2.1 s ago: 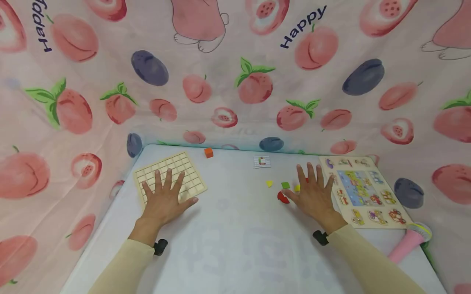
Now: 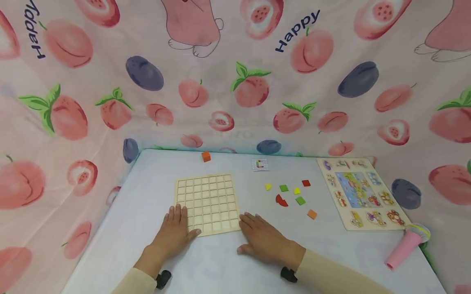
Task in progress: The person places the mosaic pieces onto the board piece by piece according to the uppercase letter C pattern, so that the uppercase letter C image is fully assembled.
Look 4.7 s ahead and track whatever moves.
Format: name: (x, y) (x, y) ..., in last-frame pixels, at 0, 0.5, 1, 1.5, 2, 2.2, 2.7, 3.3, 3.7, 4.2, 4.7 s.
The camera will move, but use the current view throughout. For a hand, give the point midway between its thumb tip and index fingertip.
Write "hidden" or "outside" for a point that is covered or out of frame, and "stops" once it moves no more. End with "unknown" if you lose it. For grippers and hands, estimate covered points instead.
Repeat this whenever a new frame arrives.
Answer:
wooden grid board: (207, 204) (233, 222) stops
left hand: (193, 218) (218, 236) (207, 215) stops
right hand: (239, 235) (259, 242) (261, 242) unknown

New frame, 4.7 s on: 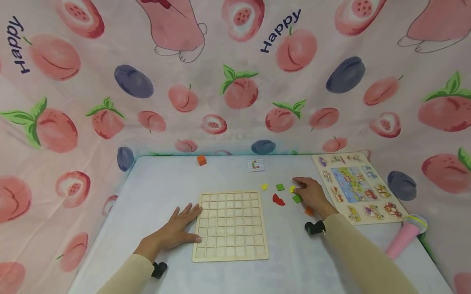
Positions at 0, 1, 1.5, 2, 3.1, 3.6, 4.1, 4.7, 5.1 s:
yellow triangle mosaic piece: (292, 189) (290, 191) (288, 190) (289, 186) (241, 188) (225, 198) (222, 203) stops
right hand: (294, 184) (292, 189) (291, 189) (292, 184) (244, 187) (228, 197) (225, 202) stops

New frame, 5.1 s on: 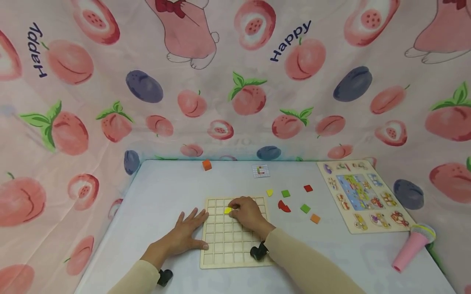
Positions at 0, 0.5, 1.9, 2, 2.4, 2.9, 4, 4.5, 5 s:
red square mosaic piece: (308, 189) (308, 189) (308, 189) (308, 189) (308, 189) (306, 190) (306, 187) (296, 187) (283, 187)
right hand: (230, 210) (231, 210) (283, 186) (291, 184) (311, 183) (311, 189) (307, 186) (298, 187) (286, 187)

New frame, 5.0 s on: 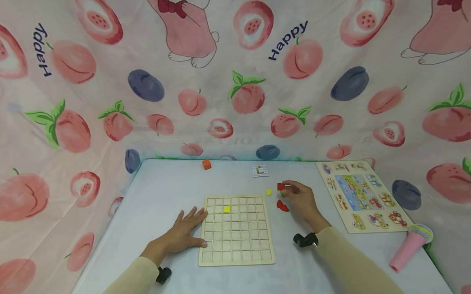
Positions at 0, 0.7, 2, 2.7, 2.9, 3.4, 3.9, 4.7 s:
red square mosaic piece: (281, 186) (257, 190) (235, 208) stops
right hand: (284, 186) (260, 191) (238, 208) (238, 209) (237, 208) (239, 205) (248, 197) (270, 190)

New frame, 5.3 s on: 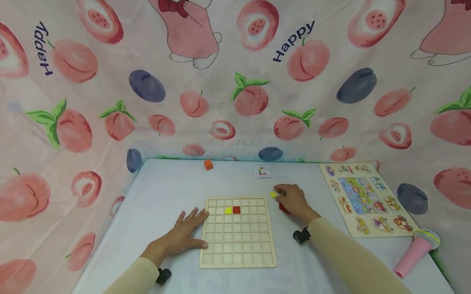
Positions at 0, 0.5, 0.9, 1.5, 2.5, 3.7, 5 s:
yellow triangle mosaic piece: (274, 194) (272, 196) (272, 196) (270, 191) (245, 203) (244, 210) (245, 210)
right hand: (276, 192) (272, 196) (272, 196) (271, 191) (247, 204) (246, 210) (307, 206)

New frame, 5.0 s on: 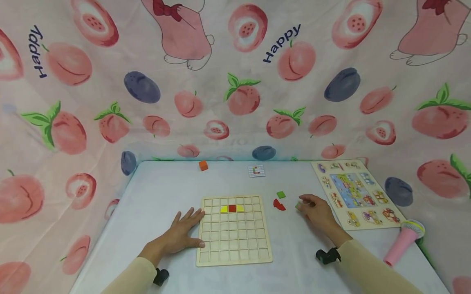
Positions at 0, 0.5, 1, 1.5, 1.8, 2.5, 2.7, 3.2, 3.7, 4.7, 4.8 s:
green square mosaic piece: (300, 207) (300, 206) (297, 206) (296, 206) (297, 202) (286, 193) (279, 193) (253, 195) (228, 209) (224, 216) (224, 216)
right hand: (300, 202) (301, 207) (298, 206) (300, 206) (300, 202) (289, 194) (283, 194) (256, 196) (232, 209) (226, 216) (226, 216)

